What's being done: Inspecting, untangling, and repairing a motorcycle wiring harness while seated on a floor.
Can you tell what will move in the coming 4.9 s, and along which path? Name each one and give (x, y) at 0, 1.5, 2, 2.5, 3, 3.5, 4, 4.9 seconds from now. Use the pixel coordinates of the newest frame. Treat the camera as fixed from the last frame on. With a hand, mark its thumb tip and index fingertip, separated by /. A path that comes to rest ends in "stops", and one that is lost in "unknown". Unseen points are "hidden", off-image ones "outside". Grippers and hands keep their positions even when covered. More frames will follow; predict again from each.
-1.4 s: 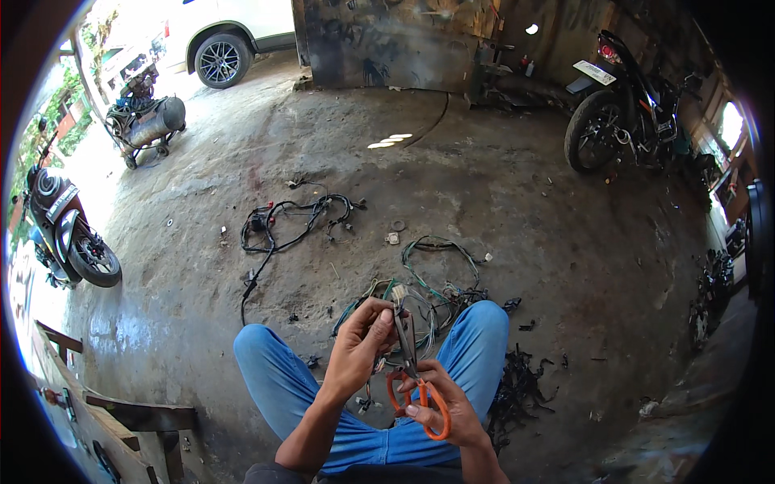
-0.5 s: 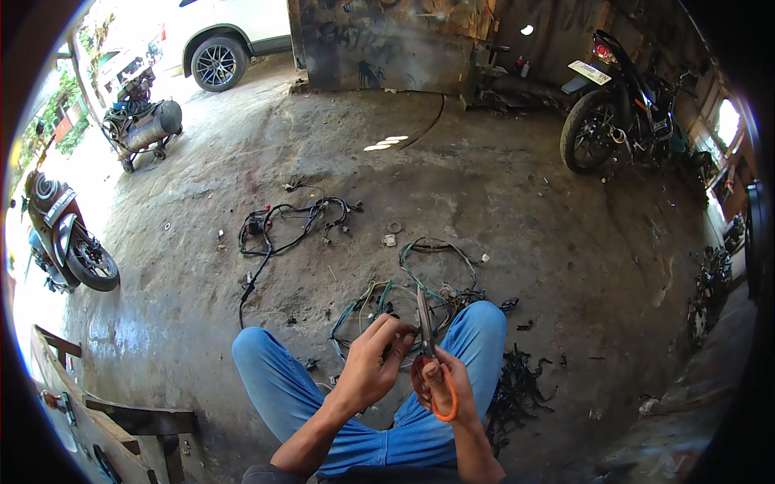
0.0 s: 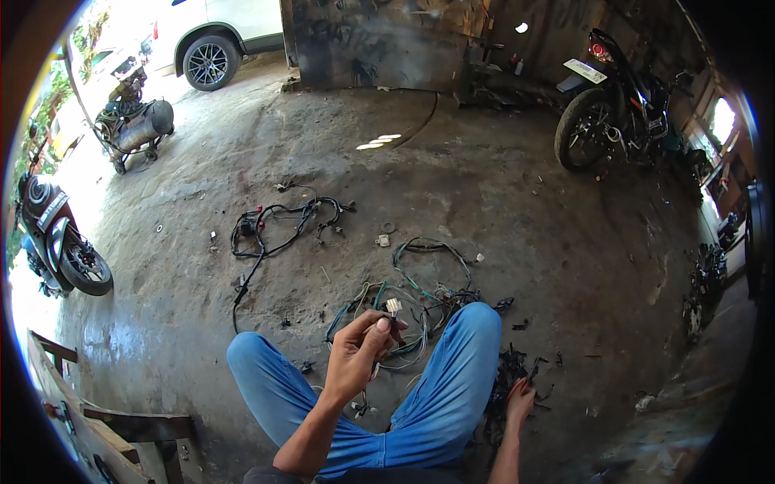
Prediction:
wiring harness with green wires and white connector: (392, 319) (384, 331) (388, 327) (388, 330) (387, 334) (388, 336) (368, 333) (356, 330)
left hand: (385, 323)/(397, 325) (365, 330)/(384, 335) (379, 330)/(405, 323) (382, 337)/(391, 332) (380, 333)/(385, 324) (377, 320)/(376, 319) (342, 308)/(354, 305) (307, 293)/(322, 288)
right hand: (519, 381)/(524, 390) (385, 342)/(386, 326) (390, 338)/(397, 331) (397, 345)/(402, 337) (399, 360)/(402, 352) (388, 381)/(392, 372) (461, 335)/(465, 331) (372, 354)/(378, 327)

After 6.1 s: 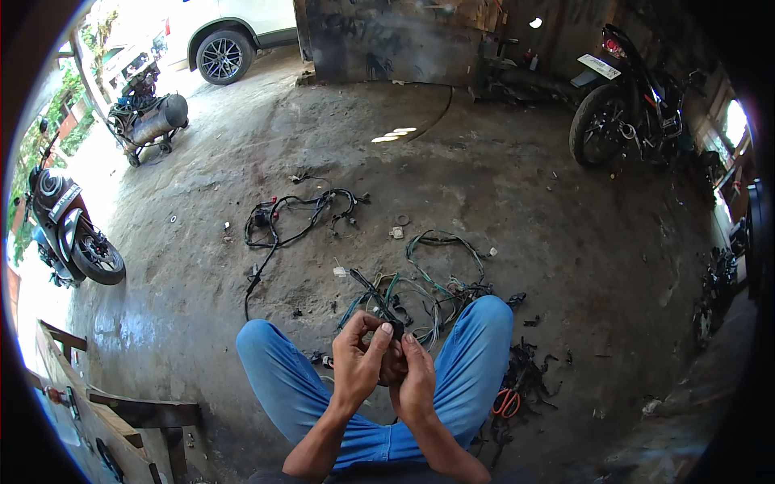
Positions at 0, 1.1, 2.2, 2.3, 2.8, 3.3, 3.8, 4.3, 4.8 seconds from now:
wiring harness with green wires and white connector: (390, 319) (400, 327) (406, 323) (409, 324) (408, 325) (406, 318) (386, 316) (381, 313) (372, 311)
left hand: (386, 329)/(383, 335) (385, 325)/(395, 330) (386, 323)/(401, 328) (395, 327)/(404, 328) (403, 334)/(408, 339) (393, 315)/(413, 310) (374, 305)/(389, 311) (367, 306)/(384, 308) (365, 309)/(377, 306)
right hand: (409, 336)/(393, 350) (416, 329)/(404, 326) (430, 308)/(414, 314) (430, 313)/(414, 316) (414, 324)/(416, 329) (431, 323)/(419, 328) (522, 381)/(529, 381) (499, 404)/(519, 403) (505, 409)/(522, 404)

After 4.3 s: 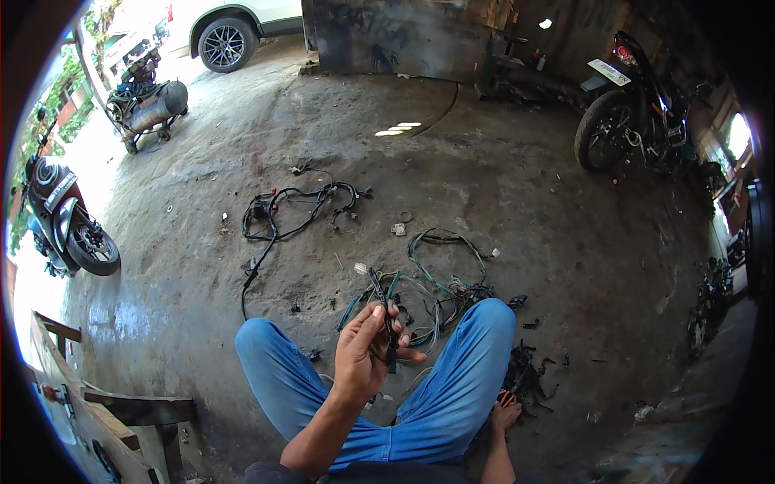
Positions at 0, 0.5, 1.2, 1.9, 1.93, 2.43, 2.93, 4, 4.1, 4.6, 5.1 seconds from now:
orange-handled scissors: (506, 397) (504, 400) (512, 401) (547, 402) (571, 393) (434, 401) (429, 393) (433, 389) (431, 386) (424, 398) (433, 391)
wiring harness with green wires and white connector: (389, 317) (379, 316) (388, 321) (399, 313) (401, 314) (392, 315) (398, 312) (409, 309) (405, 309) (394, 314) (408, 309)
left hand: (374, 310)/(392, 313) (372, 313)/(385, 311) (383, 322)/(392, 313) (390, 311)/(395, 298) (391, 310)/(396, 297) (381, 313)/(391, 305) (393, 315)/(400, 306) (408, 323)/(417, 331) (406, 321)/(414, 326) (394, 325)/(405, 331) (406, 319)/(418, 329)
right hand: (496, 405)/(515, 404) (501, 410)/(518, 405) (500, 405)/(520, 399) (529, 385)/(536, 376) (531, 381)/(535, 370) (426, 394)/(410, 387) (423, 388)/(412, 379) (414, 389)/(410, 390) (411, 387)/(410, 387) (395, 404)/(410, 381) (419, 392)/(408, 391)

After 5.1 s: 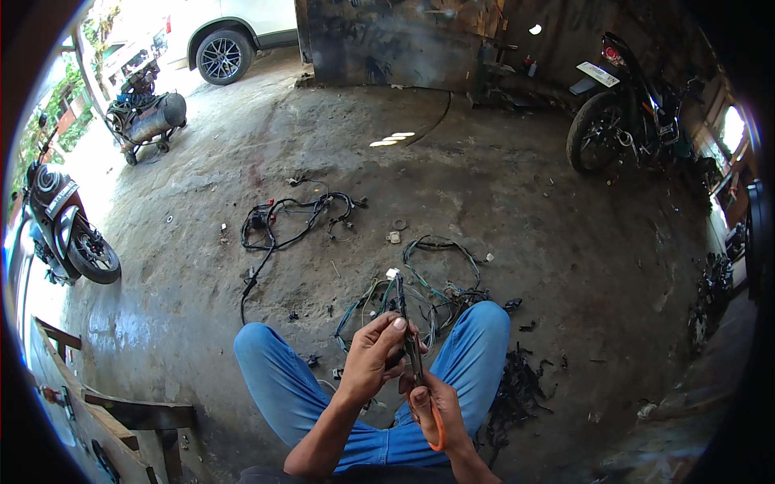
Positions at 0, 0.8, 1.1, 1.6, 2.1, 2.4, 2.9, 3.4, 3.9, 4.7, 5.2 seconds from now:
orange-handled scissors: (420, 382) (420, 379) (418, 380) (436, 389) (430, 385) (419, 381) (415, 380) (420, 386) stops
wiring harness with green wires and white connector: (400, 310) (401, 310) (399, 311) (398, 317) (400, 311) (400, 308) (401, 306) (396, 310) (396, 309) (382, 306) (382, 306)
left hand: (398, 320)/(410, 329) (405, 327)/(407, 335) (401, 329)/(406, 337) (401, 328)/(400, 343) (402, 321)/(405, 335) (398, 319)/(401, 330) (399, 321)/(401, 332) (390, 323)/(396, 333) (399, 330)/(395, 333) (377, 317)/(386, 321) (382, 318)/(384, 317)
right hand: (412, 390)/(402, 391) (410, 386)/(403, 395) (408, 389)/(405, 396) (472, 364)/(419, 406) (452, 373)/(407, 398) (419, 386)/(403, 399) (410, 386)/(401, 400) (447, 383)/(402, 404) (399, 400)/(410, 393) (415, 399)/(400, 403) (411, 395)/(406, 402)

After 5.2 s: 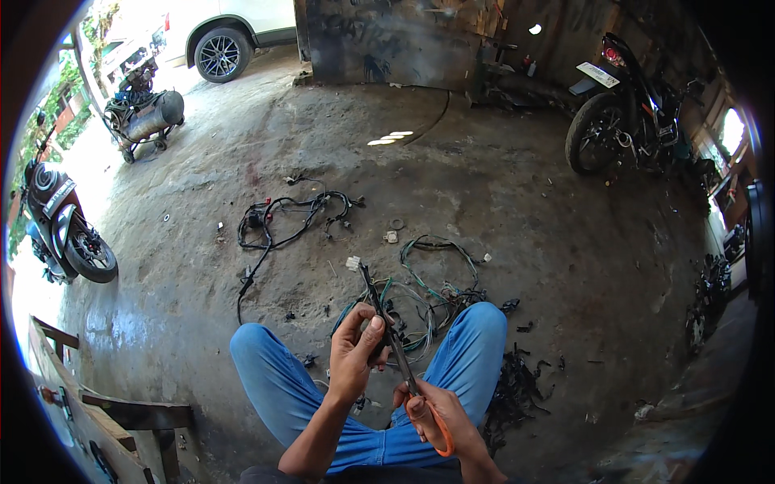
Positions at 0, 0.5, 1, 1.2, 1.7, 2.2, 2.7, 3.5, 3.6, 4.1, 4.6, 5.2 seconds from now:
orange-handled scissors: (413, 390) (411, 381) (418, 378) (418, 378) (422, 381) (425, 379) (415, 380) (421, 385) (415, 386) (411, 393) (415, 392) (419, 396)
wiring harness with green wires and white connector: (378, 307) (388, 308) (393, 305) (392, 307) (403, 306) (399, 303) (396, 307) (402, 310) (401, 309) (400, 314) stops
left hand: (377, 320)/(380, 318) (381, 320)/(389, 324) (393, 326)/(399, 323) (397, 331)/(401, 332) (407, 331)/(405, 340) (399, 332)/(388, 344) (400, 338)/(407, 342) (400, 346)/(388, 354) (401, 346)/(397, 354) (398, 335)/(402, 333) (396, 334)/(406, 341) (397, 332)/(409, 335)
right hand: (407, 398)/(402, 405) (408, 389)/(398, 395) (423, 381)/(404, 399) (422, 380)/(406, 402) (433, 384)/(404, 398) (432, 381)/(411, 402) (417, 387)/(399, 396) (426, 389)/(407, 408) (424, 394)/(400, 406) (399, 404)/(395, 395) (412, 410)/(395, 389) (424, 410)/(396, 392)

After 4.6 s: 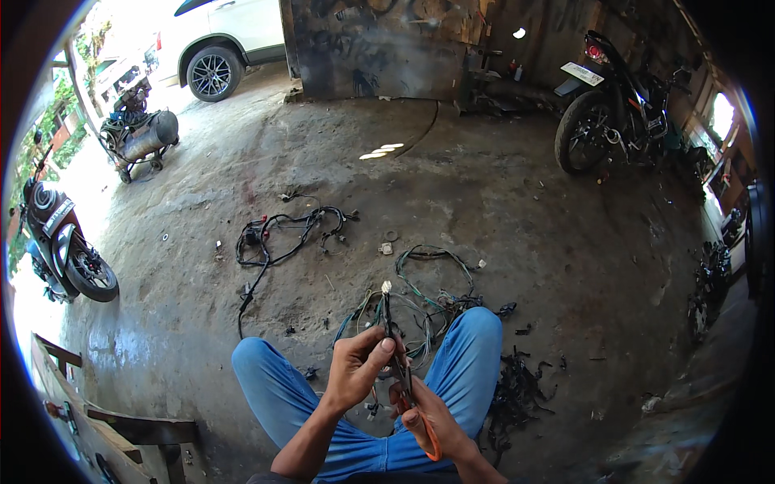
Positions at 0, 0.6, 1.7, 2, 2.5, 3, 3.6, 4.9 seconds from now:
orange-handled scissors: (411, 397) (415, 401) (416, 387) (427, 383) stops
wiring harness with green wires and white connector: (389, 324) (391, 323) (402, 323) (411, 327) (405, 325) (404, 332) (403, 337) (411, 335)
left hand: (389, 341)/(400, 348) (390, 339)/(403, 341) (393, 351)/(406, 351) (410, 364)/(411, 365) (395, 346)/(409, 336) (415, 357)/(407, 340) (421, 367)/(403, 355) (400, 327)/(411, 333)
right hand: (407, 414)/(392, 395) (419, 413)/(394, 398) (418, 390)/(398, 405) (434, 382)/(411, 402) (424, 383)/(407, 402) (447, 388)/(416, 402) (446, 384)/(415, 401) (423, 407)/(402, 380)

